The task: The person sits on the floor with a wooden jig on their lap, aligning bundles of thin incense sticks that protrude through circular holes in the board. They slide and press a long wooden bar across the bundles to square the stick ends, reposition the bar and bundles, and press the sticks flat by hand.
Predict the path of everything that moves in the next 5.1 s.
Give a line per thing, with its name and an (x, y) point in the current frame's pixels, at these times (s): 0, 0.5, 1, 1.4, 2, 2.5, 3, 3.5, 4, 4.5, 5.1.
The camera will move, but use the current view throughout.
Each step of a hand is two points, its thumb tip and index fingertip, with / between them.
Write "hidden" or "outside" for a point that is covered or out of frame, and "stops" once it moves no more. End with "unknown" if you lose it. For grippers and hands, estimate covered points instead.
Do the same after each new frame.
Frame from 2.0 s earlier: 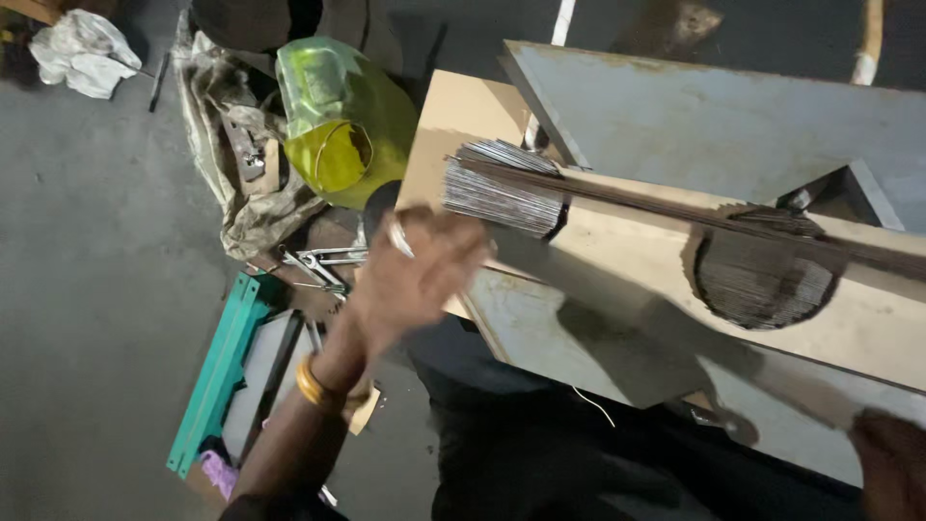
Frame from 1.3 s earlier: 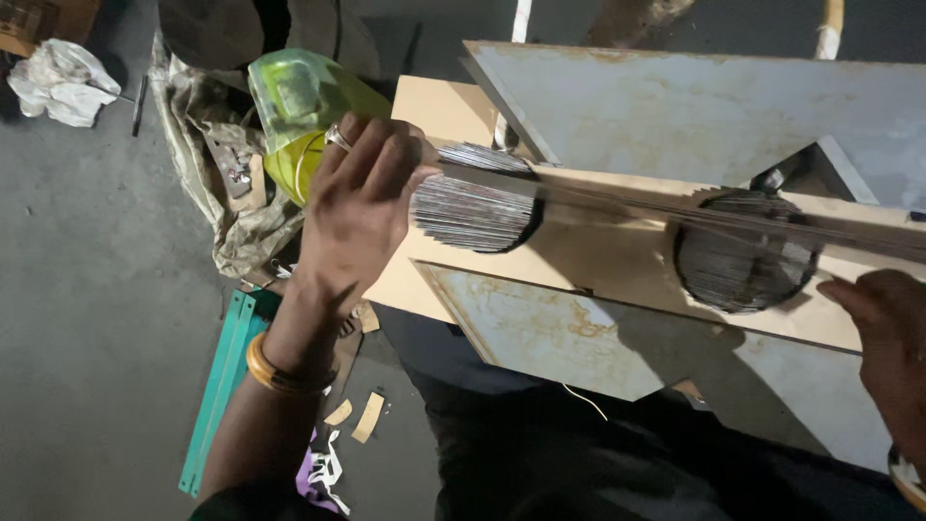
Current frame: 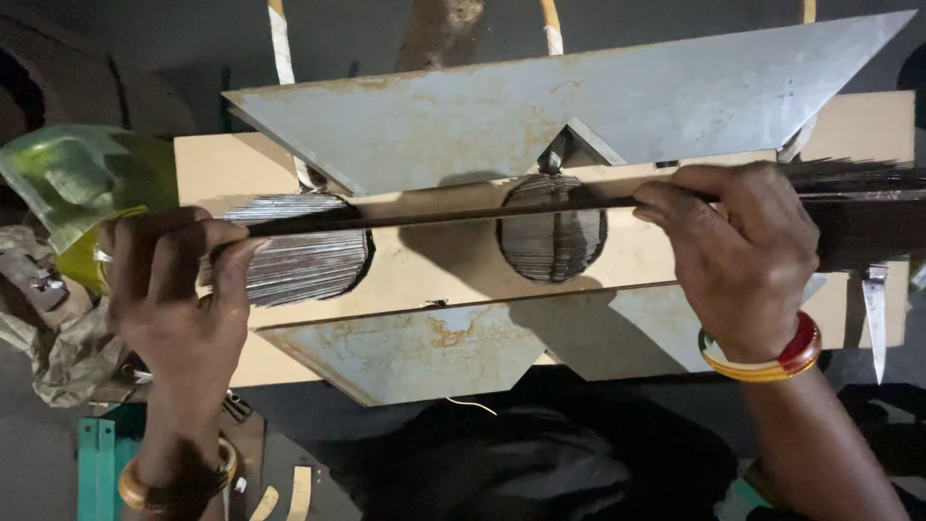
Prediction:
notched grey metal sheet: (470, 219) (476, 209) (498, 211) (501, 209) (510, 213) (531, 211) (531, 211) (531, 211) hidden hidden hidden
notched grey metal sheet: (543, 324) (543, 324) (543, 324) (543, 324) (543, 324) (543, 324) (540, 336) (560, 336) (586, 222) (593, 263) (588, 261)
left hand: (247, 238)/(228, 247) (288, 233)/(280, 241) (305, 238)/(297, 242) (296, 238)/(301, 239) (305, 246)/(305, 235) (515, 406)/(480, 312) (516, 401)/(488, 317) (469, 357)/(498, 328) (559, 250)/(607, 214) (603, 263)/(676, 247) (627, 280)/(695, 250)
right hand: (640, 205)/(650, 189) (676, 204)/(689, 215) (677, 201)/(695, 217) (680, 199)/(695, 211) (671, 213)/(675, 223) (573, 383)/(581, 313) (570, 378)/(593, 309) (795, 333)/(774, 330) outside outside outside

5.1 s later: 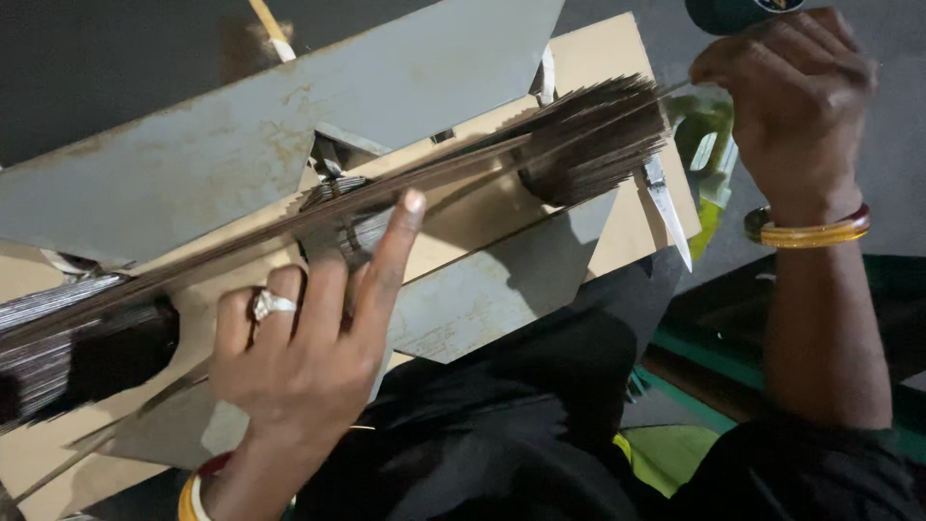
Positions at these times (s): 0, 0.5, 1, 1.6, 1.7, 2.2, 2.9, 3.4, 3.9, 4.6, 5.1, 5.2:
notched grey metal sheet: (376, 243) (382, 212) (360, 195) (369, 197) (369, 202) (362, 196) (336, 198) (346, 196) (350, 196) stops
left hand: (358, 252)/(398, 204) (340, 218)/(408, 169) (290, 205)/(291, 202) (273, 211)/(268, 200) (273, 215)/(269, 207) (262, 228)/(231, 213) (129, 277)/(108, 276) (101, 290)/(111, 284) (114, 292)/(124, 282) (360, 390)/(282, 321) (376, 397)/(308, 331) (375, 395)/(307, 330)
right hand: (737, 68)/(714, 88) (761, 59)/(733, 75) (702, 96)/(695, 83) (660, 88)/(654, 68) (648, 96)/(642, 68) (620, 121)/(627, 72) (504, 136)/(450, 129) (478, 166)/(420, 148) (468, 155)/(409, 156) (428, 348)/(404, 269) (425, 367)/(403, 288) (428, 366)/(405, 287)

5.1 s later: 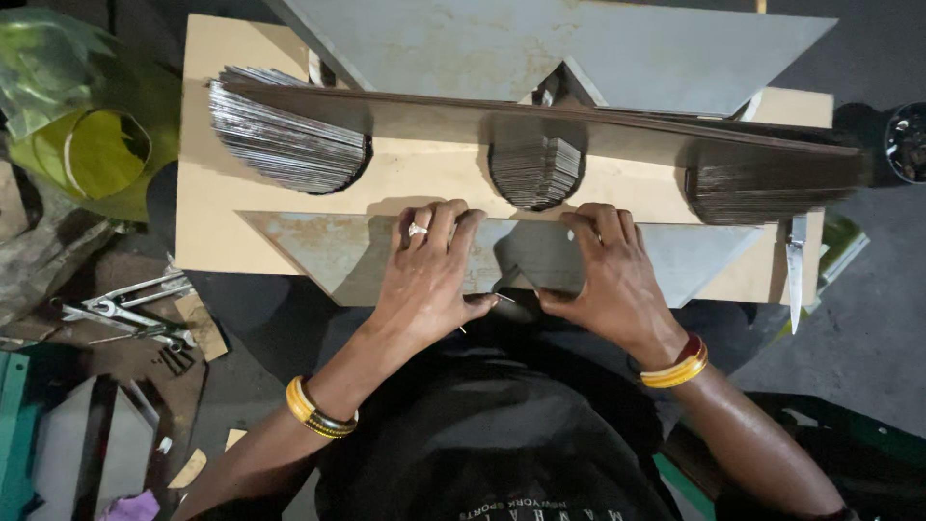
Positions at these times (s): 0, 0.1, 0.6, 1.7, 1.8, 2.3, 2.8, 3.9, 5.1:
notched grey metal sheet: (518, 247) (517, 246) (535, 268) (466, 119) (457, 119) (467, 128) (480, 125) (493, 128) (516, 118)
notched grey metal sheet: hidden hidden hidden (510, 243) (510, 243) (510, 243) (510, 243) (510, 243) (520, 224)
left hand: (490, 301)/(475, 215) (491, 299)/(475, 214) (449, 265)/(465, 254) (168, 70)/(117, 31) (189, 80)/(125, 37) (214, 100)/(180, 93) (354, 117)/(360, 4) (397, 126)/outside (492, 291)/(471, 194)
right hand: (545, 294)/(565, 218) (546, 295)/(568, 217) (589, 285)/(613, 280) (591, 136)/(607, 125) (590, 128)/(611, 115) (592, 121)/(616, 110) (611, 140)/(638, 62) (631, 148)/(640, 79) (571, 268)/(583, 194)

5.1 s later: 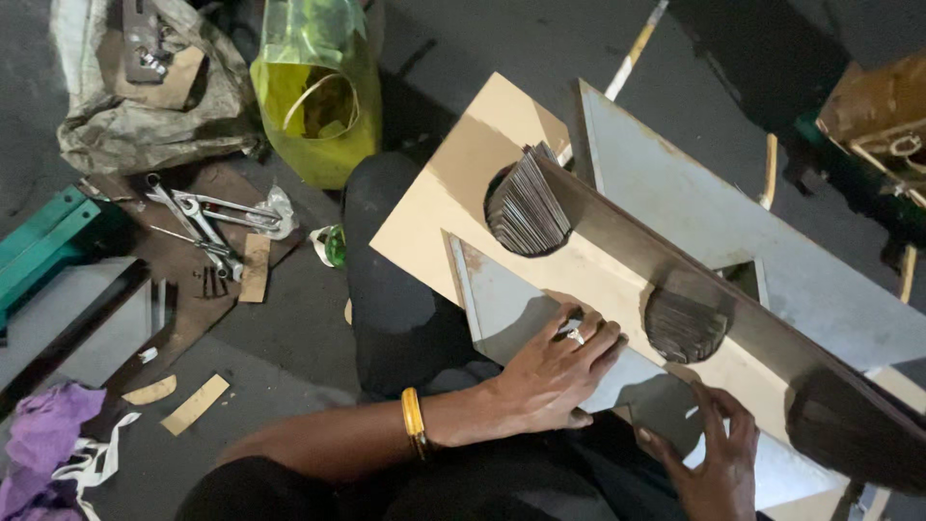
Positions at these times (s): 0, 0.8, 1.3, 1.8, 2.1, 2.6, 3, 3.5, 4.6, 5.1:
notched grey metal sheet: (644, 385) (634, 422) (688, 395) (755, 345) (739, 354) (714, 325) (699, 321) (697, 314) (685, 314) (687, 313)
left hand: (587, 425)/(618, 339) (577, 392)/(626, 385) (613, 361)/(658, 369) (743, 331)/(797, 340) (776, 357)/(840, 375) (742, 310)/(761, 319) (720, 312)/(744, 290) (652, 291)/(704, 232) (646, 283)/(690, 218) (636, 367)/(685, 305)
right hand: (648, 436)/(695, 384) (663, 450)/(717, 440) outside/(901, 514) outside outside outside (900, 474)/outside (829, 419)/(849, 375) (797, 400)/(804, 364) (724, 418)/(792, 387)

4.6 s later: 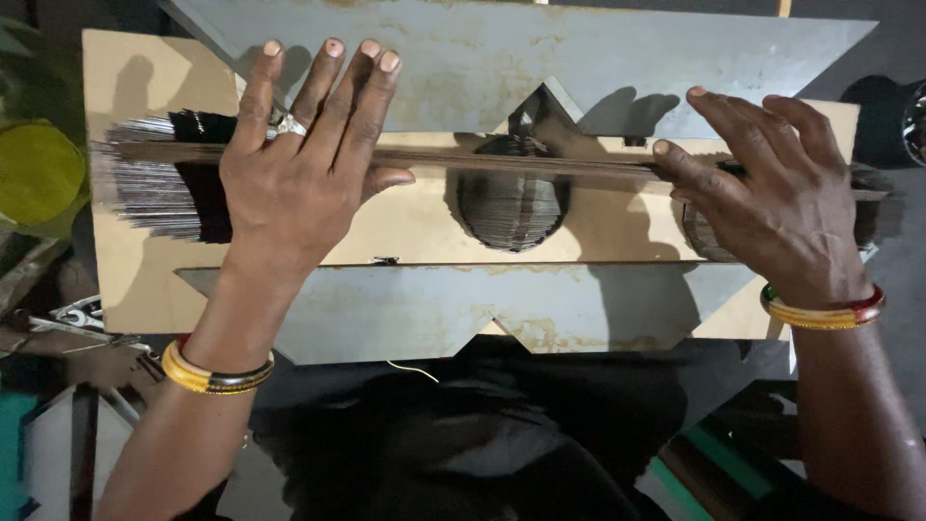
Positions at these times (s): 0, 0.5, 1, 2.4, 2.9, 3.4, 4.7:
notched grey metal sheet: (495, 292) (495, 292) (488, 300) (516, 319) (464, 200) (427, 175) (421, 166)
left hand: (407, 179)/(390, 69) (457, 276)/(447, 187) (463, 348)/(450, 263) (442, 332)/(458, 322) (88, 162)/(60, 133) (30, 139)/(5, 126) (134, 168)/(115, 177)
right hand: (677, 195)/(658, 154) (593, 266)/(624, 207) (520, 348)/(538, 269) (587, 337)/(595, 318) (621, 250)/(602, 232) (574, 214)/(575, 202) (609, 176)/(599, 161)

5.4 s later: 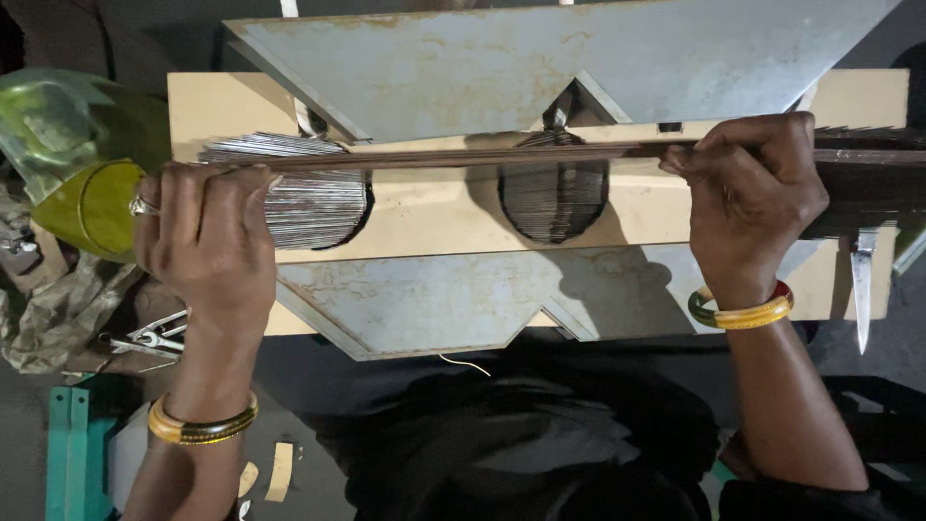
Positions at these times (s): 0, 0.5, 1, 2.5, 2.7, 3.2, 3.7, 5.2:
notched grey metal sheet: (492, 159) (498, 160) (518, 134) (536, 173) (552, 167) (552, 167) (552, 167) hidden
notched grey metal sheet: (543, 282) (543, 282) (543, 282) (543, 282) (543, 282) (542, 288) (536, 292) (610, 170)
left hand: (260, 173)/(257, 179) (269, 176)/(266, 178) (311, 171)/(294, 152) (255, 214)/(265, 193) (419, 277)/(387, 214) (514, 352)/(497, 259) (501, 346)/(492, 272) (615, 171)/(649, 147)
right hand: (664, 157)/(680, 169) (659, 160)/(672, 167) (669, 125)/(665, 126) unknown

